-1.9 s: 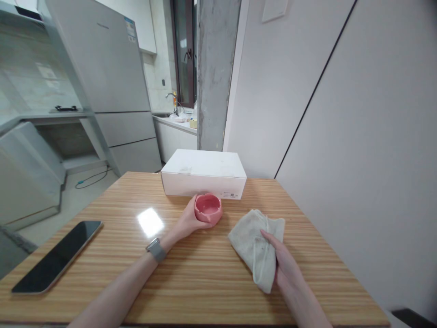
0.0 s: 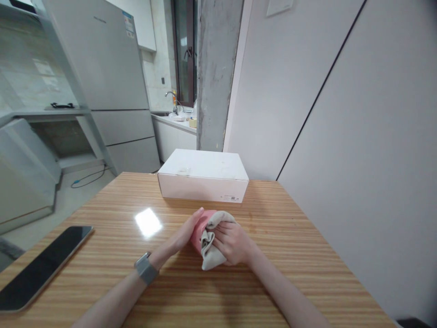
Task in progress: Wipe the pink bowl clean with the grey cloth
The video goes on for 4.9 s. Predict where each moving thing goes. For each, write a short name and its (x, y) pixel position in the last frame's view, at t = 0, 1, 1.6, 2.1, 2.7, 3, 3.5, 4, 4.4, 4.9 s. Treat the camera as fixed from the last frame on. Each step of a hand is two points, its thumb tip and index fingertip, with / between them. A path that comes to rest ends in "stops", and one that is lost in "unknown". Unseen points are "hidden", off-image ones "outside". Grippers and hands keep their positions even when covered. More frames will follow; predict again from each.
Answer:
pink bowl: (202, 228) (200, 239) (203, 235) (210, 228) (201, 239) (209, 232) (208, 230) (212, 228) (208, 229) (212, 227)
grey cloth: (215, 240) (215, 253) (217, 253) (222, 238) (212, 260) (219, 254) (218, 250) (225, 236) (217, 250) (220, 245)
left hand: (204, 209)/(210, 209) (209, 217)/(216, 225) (202, 211)/(212, 226) (206, 219)/(216, 224) (204, 217)/(210, 226) (207, 219)/(214, 230) (204, 214)/(212, 220) (209, 220)/(215, 228) (205, 214)/(211, 220) (209, 218)/(214, 225)
right hand: (211, 254)/(202, 241) (211, 257)/(203, 252) (214, 257)/(208, 250) (218, 252)/(212, 240) (211, 258)/(206, 253) (218, 256)/(213, 250) (218, 255)/(209, 243) (220, 251)/(215, 240) (216, 252)/(209, 243) (217, 255)/(212, 243)

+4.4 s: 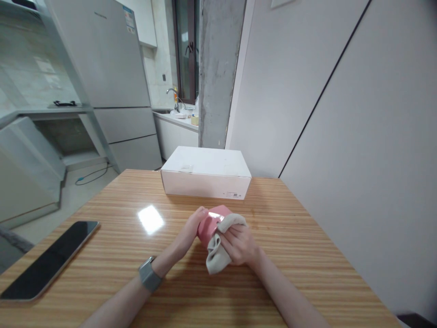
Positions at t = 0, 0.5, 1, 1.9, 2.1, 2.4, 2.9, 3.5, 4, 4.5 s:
pink bowl: (212, 224) (216, 223) (209, 230) (208, 232) (210, 234) (220, 222) (212, 230) (211, 228) (217, 218) (209, 233)
grey cloth: (221, 245) (225, 240) (219, 253) (219, 256) (222, 252) (233, 232) (224, 250) (220, 252) (228, 234) (217, 260)
left hand: (209, 210)/(215, 216) (213, 214)/(218, 221) (209, 209)/(215, 215) (207, 210)/(214, 222) (213, 215)/(218, 224) (215, 219)/(223, 214) (212, 214)/(217, 221) (212, 213)/(218, 219) (217, 221)/(220, 213) (211, 212)/(215, 217)
right hand: (220, 246)/(214, 238) (221, 249)/(216, 238) (219, 250)/(211, 245) (220, 251)/(215, 250) (220, 253)/(214, 249) (230, 246)/(224, 235) (221, 251)/(213, 245) (221, 252)/(212, 242) (223, 247)/(218, 233) (218, 254)/(211, 249)

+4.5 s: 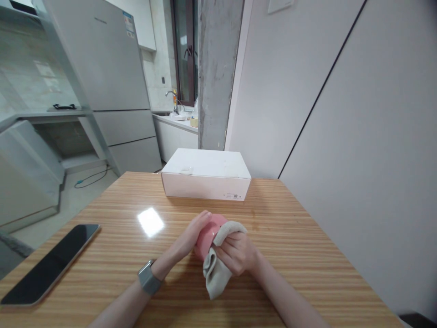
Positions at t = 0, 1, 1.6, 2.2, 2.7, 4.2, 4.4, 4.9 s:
pink bowl: (210, 235) (214, 227) (203, 210) (214, 239) (215, 222) (214, 217) (222, 230) (218, 223)
grey cloth: (218, 261) (222, 255) (247, 208) (225, 215) (231, 212) (230, 209) stops
left hand: (211, 214)/(216, 218) (218, 222)/(218, 222) (192, 198)/(199, 199) (206, 210)/(215, 219) (204, 205)/(214, 203) (206, 209)/(213, 202) (207, 210)/(220, 216) (209, 213)/(216, 206)
right hand: (219, 256)/(212, 251) (221, 252)/(213, 248) (256, 203)/(249, 200) (224, 215)/(218, 214) (232, 208)/(225, 203) (232, 211)/(229, 204) (236, 208)/(230, 209) (235, 208)/(230, 203)

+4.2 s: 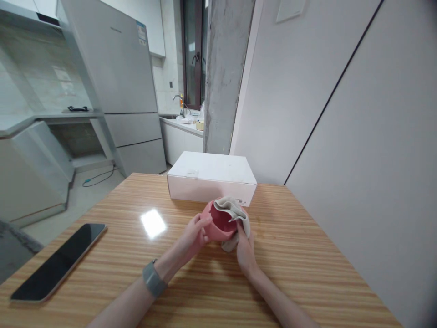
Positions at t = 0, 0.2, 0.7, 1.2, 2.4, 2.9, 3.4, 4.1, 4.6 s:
pink bowl: (219, 222) (226, 236) (223, 229) (218, 225) (223, 237) (213, 222) (223, 228) (206, 211) (219, 217)
grey cloth: (236, 215) (240, 217) (238, 215) (235, 218) (237, 218) (229, 220) (235, 209) (248, 245) (312, 285)
left hand: (212, 214)/(218, 207) (211, 215)/(225, 221) (214, 219)/(221, 211) (210, 215)/(217, 216) (213, 216)/(223, 219) (218, 225)/(219, 209) (228, 254)/(210, 205) (207, 217)/(198, 201) (215, 216)/(215, 210)
right hand: (238, 218)/(234, 210) (241, 215)/(235, 215) (241, 214)/(235, 209) (237, 217)/(232, 211) (239, 218)/(233, 217) (233, 233)/(232, 211) (238, 210)/(222, 211) (256, 224)/(241, 228) (313, 248)/(308, 254)

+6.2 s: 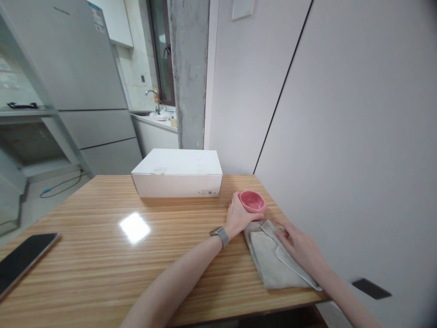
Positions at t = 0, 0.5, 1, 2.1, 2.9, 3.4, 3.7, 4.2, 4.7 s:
left hand: (265, 218)/(244, 194) (198, 237)/(201, 235) (170, 263)/(167, 277) (169, 261)/(166, 273) stops
right hand: (277, 233)/(275, 223) (241, 253)/(237, 248) (198, 260)/(199, 273) stops

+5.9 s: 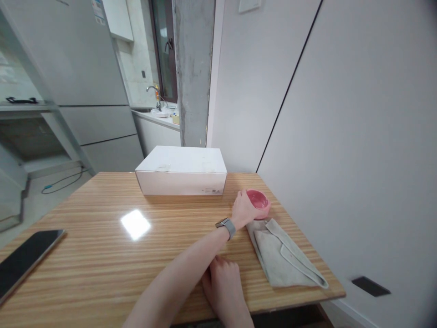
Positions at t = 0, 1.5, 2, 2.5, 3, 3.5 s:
grey cloth: (283, 256) (275, 257) (170, 271) (93, 276) (85, 279) (85, 279)
right hand: (210, 267)/(207, 271) (259, 282)/(259, 271) (171, 316)/(161, 306) (233, 281)/(230, 272) (208, 264)/(209, 275) (202, 264)/(203, 279)

